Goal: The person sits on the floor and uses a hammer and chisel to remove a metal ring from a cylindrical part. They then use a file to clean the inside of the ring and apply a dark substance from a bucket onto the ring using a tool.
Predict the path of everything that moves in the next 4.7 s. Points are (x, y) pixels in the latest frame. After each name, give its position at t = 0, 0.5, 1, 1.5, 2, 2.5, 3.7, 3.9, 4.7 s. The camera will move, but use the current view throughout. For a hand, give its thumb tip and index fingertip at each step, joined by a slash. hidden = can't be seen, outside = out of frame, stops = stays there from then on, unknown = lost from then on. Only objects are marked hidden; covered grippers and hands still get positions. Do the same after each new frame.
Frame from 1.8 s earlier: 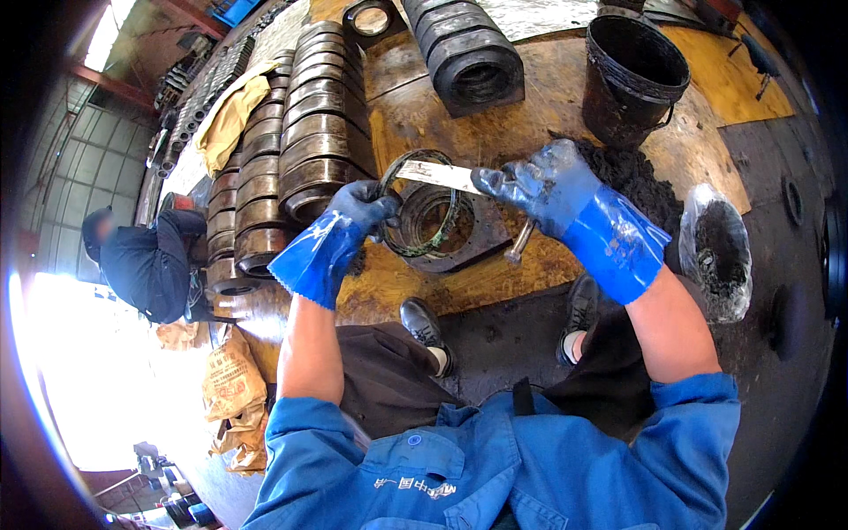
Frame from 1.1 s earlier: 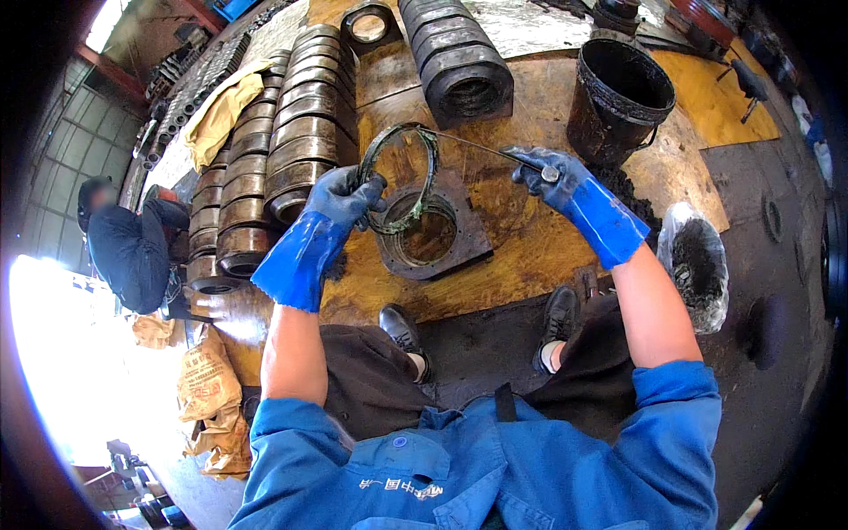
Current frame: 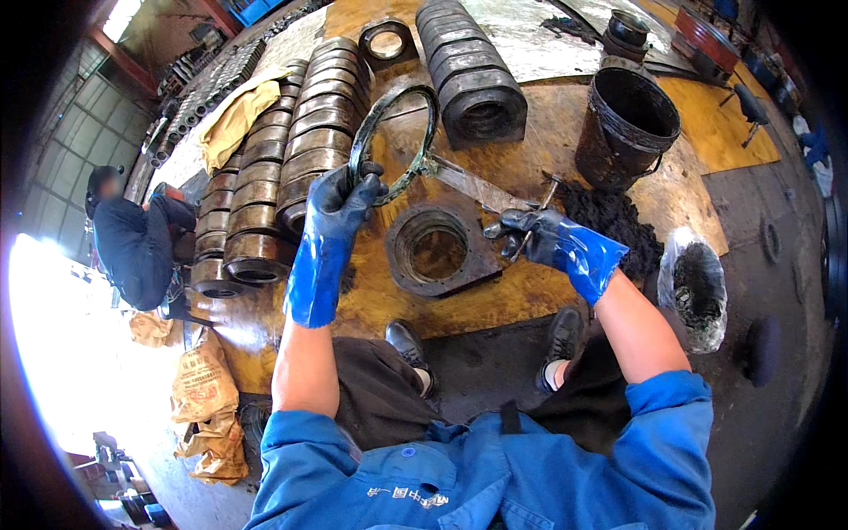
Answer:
greasy metal ring: (394, 146) (378, 118) (353, 103) (343, 103) (354, 103) (378, 115) (387, 135) (365, 132) (357, 137)
flat metal scraper blade: (481, 191) (463, 192) (453, 194) (457, 182) (460, 182) (488, 156) (502, 158) (513, 139) (707, 305)
steel punch with round head: (537, 219) (526, 227) (520, 229) (532, 220) (530, 219) (560, 194) (580, 189) (598, 183) (736, 321)
left hand: (375, 183)/(377, 177) (355, 170)/(357, 157) (340, 163)/(342, 147) (329, 162)/(333, 148) (337, 164)/(342, 150) (349, 173)/(353, 160) (361, 171)/(364, 163) (345, 170)/(347, 164) (330, 187)/(336, 181)
right hand: (510, 215)/(498, 215) (496, 216)/(489, 222) (488, 219)/(477, 224) (506, 207)/(492, 212) (504, 203)/(495, 209) (532, 175)/(517, 176) (547, 178)/(530, 171) (565, 170)/(545, 168) (726, 305)/(718, 303)

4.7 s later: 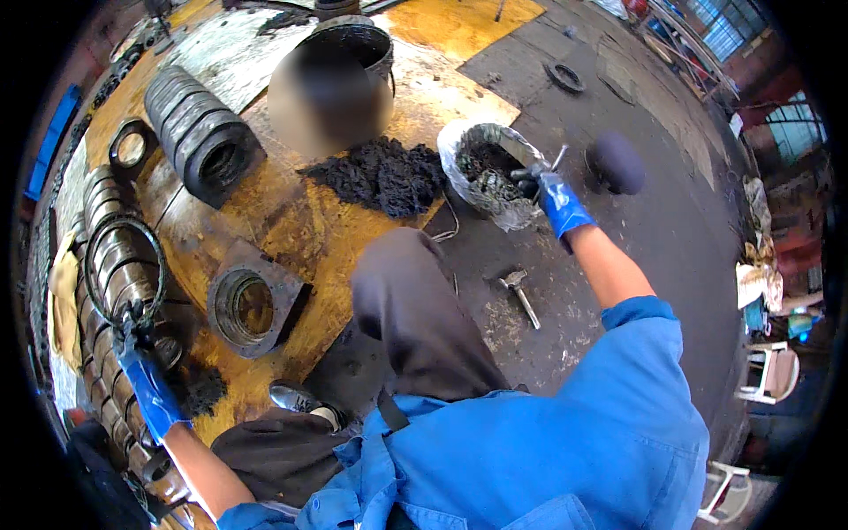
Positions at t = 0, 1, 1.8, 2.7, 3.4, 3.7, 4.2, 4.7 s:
greasy metal ring: (125, 270) (131, 274) (80, 268) (127, 275) (203, 324) (212, 309) (103, 261) (99, 257)
flat metal scraper blade: (510, 172) (554, 216) (185, 155) (172, 252) (219, 268) (205, 269) (188, 200) (181, 214)
steel punch with round head: (553, 164) (570, 249) (268, 191) (256, 234) (284, 223) (278, 227) (283, 223) (273, 234)
left hand: (134, 327)/(135, 317) (138, 328)/(138, 318) (118, 321)/(105, 292) (132, 323)/(139, 310) (171, 347)/(171, 335) (178, 331)/(173, 319) (117, 316)/(117, 303) (117, 315)/(115, 302)
right hand: (530, 159)/(522, 162) (573, 239)/(567, 227) (235, 170)/(220, 180) (232, 231)/(224, 243) (257, 238)/(258, 261) (249, 238)/(251, 259) (264, 209)/(235, 217) (243, 220)/(221, 241)

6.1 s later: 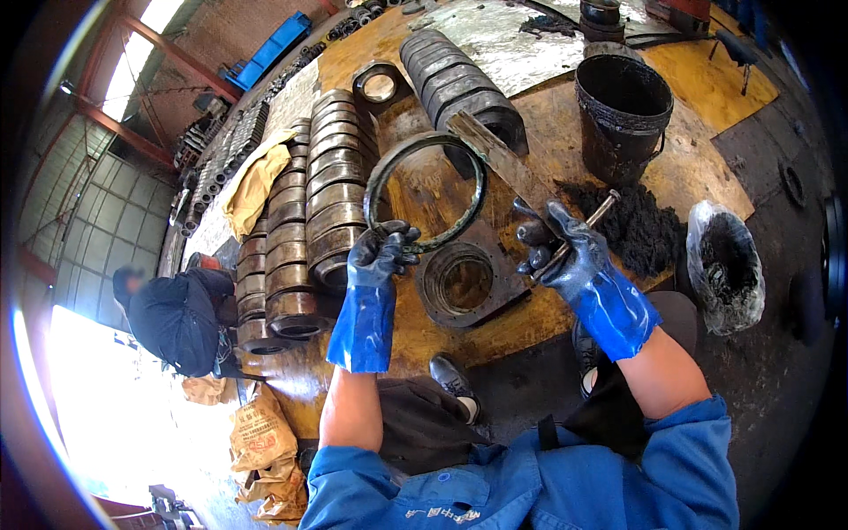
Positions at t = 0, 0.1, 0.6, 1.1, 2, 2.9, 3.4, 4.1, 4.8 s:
greasy metal ring: (425, 192) (430, 201) (428, 207) (417, 182) (390, 170) (432, 217) (414, 218) (399, 200) (387, 181)
flat metal scraper blade: (504, 162) (488, 176) (503, 204) (488, 204) (477, 192) (448, 244) (489, 203) (499, 201) (491, 208)
steel punch with round head: (576, 235) (576, 234) (547, 251) (558, 239) (559, 233) (512, 306) (557, 264) (574, 220) (566, 235)
left hand: (395, 235)/(399, 227) (402, 239)/(405, 232) (401, 240)/(403, 233) (393, 228)/(392, 216) (372, 224)/(371, 213) (406, 245)/(410, 242) (388, 243)/(392, 239) (378, 239)/(381, 232) (375, 231)/(376, 223)
right hand: (561, 207)/(522, 204) (551, 211)/(519, 215) (554, 243)/(535, 215) (522, 247)/(518, 229) (531, 216)/(519, 210) (513, 287)/(489, 258) (541, 251)/(528, 212) (535, 222)/(527, 215) (531, 223)/(524, 216)

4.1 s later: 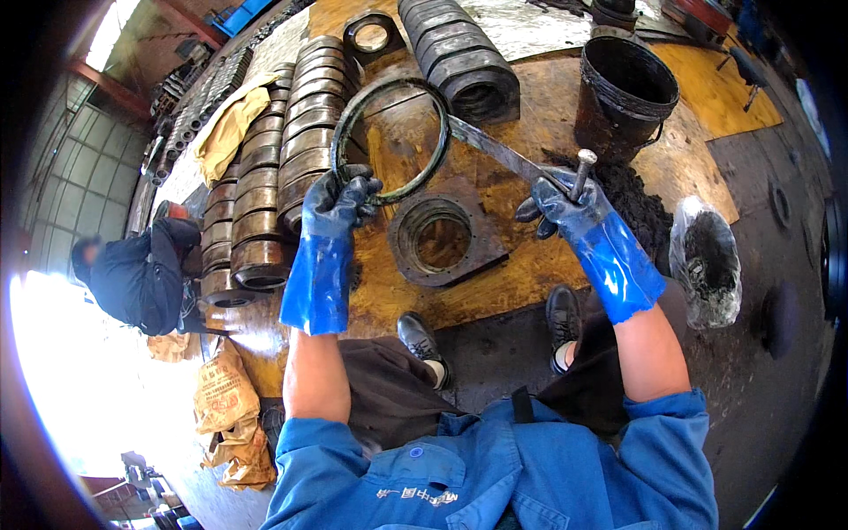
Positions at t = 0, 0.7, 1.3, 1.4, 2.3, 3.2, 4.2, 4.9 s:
greasy metal ring: (390, 140) (379, 119) (410, 174) (408, 181) (394, 156) (348, 104) (366, 130) (353, 138)
flat metal scraper blade: (500, 154) (490, 160) (461, 160) (443, 173) (495, 139) (444, 195) (492, 201) (504, 144)
steel punch with round head: (578, 185) (566, 199) (518, 248) (502, 272) (575, 172) (531, 228) (584, 211) (603, 197)
left hand: (362, 180)/(365, 174) (359, 172)/(362, 163) (385, 202)/(386, 198) (383, 208)/(384, 205) (377, 189)/(379, 183) (345, 165)/(347, 153) (325, 191)/(335, 178) (326, 185)/(333, 175)
right hand: (537, 181)/(527, 173) (532, 181)/(523, 174) (526, 218)/(501, 185) (515, 231)/(493, 209) (533, 171)/(525, 151) (506, 225)/(494, 220) (560, 195)/(542, 201) (581, 169)/(559, 170)

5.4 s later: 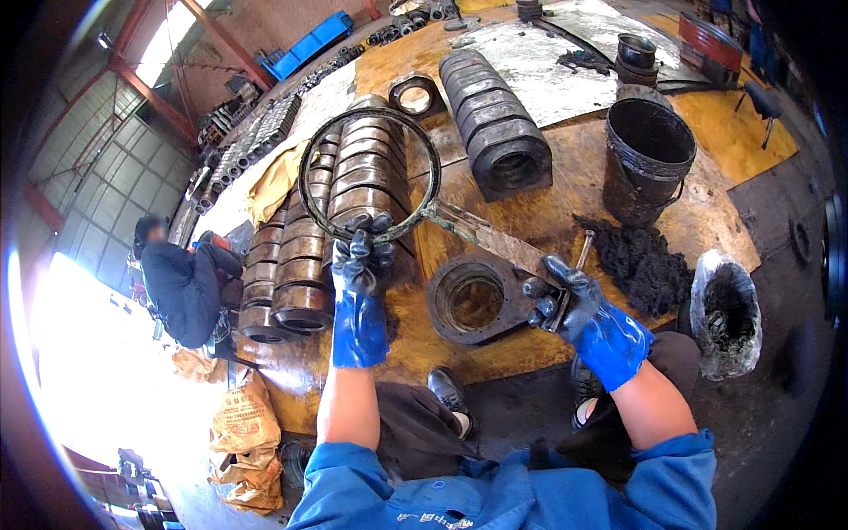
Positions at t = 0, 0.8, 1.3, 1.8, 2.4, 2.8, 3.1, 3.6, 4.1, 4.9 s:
greasy metal ring: (370, 175) (380, 176) (388, 180) (447, 231) (463, 252) (467, 245) (468, 268) (461, 239) (449, 250) (450, 248)
flat metal scraper blade: (494, 242) (504, 235) (509, 233) (532, 221) (504, 256) (540, 218) (507, 240) (634, 129) (731, 334) (727, 379)
steel punch with round head: (572, 280) (580, 277) (582, 277) (611, 258) (603, 269) (601, 266) (582, 274) (666, 258) (755, 356) (721, 402)
left hand: (361, 237)/(361, 220) (368, 238)/(367, 220) (371, 239)/(375, 225) (407, 267)/(414, 260) (421, 278)/(429, 273) (434, 277)/(437, 271) (440, 287)/(441, 282) (439, 260)/(440, 254) (419, 269)/(421, 264) (418, 268)/(421, 262)
right hand: (560, 263)/(547, 258) (562, 255)/(541, 258) (564, 251)/(541, 255) (586, 241)/(568, 245) (571, 266)/(554, 268) (587, 243)/(573, 235) (555, 251)/(537, 260) (687, 205)/(673, 188) (747, 337)/(740, 333) (717, 404)/(725, 394)

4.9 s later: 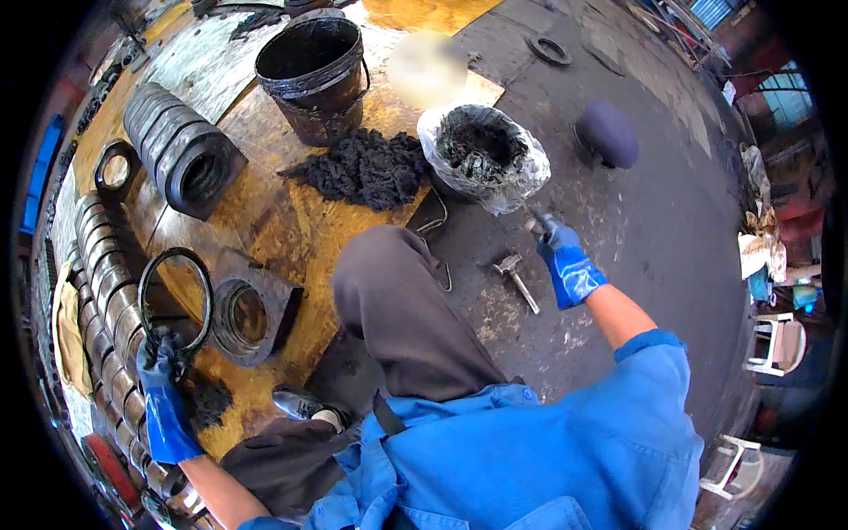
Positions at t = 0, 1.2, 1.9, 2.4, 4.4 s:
greasy metal ring: (175, 301) (148, 289) (160, 285) (161, 288) (143, 285)
flat metal scraper blade: (525, 203) (473, 158) (517, 178) (520, 171) (538, 207)
steel punch with round head: (535, 224) (497, 152) hidden hidden hidden
left hand: (166, 340)/(166, 332) (145, 339)/(145, 326) (153, 334)/(152, 322) (155, 336)/(154, 325) (147, 325)/(148, 312)
right hand: (532, 228)/(535, 215) (485, 166)/(483, 176) (540, 178)/(544, 180) (551, 168)/(550, 165) (562, 227)/(559, 218)

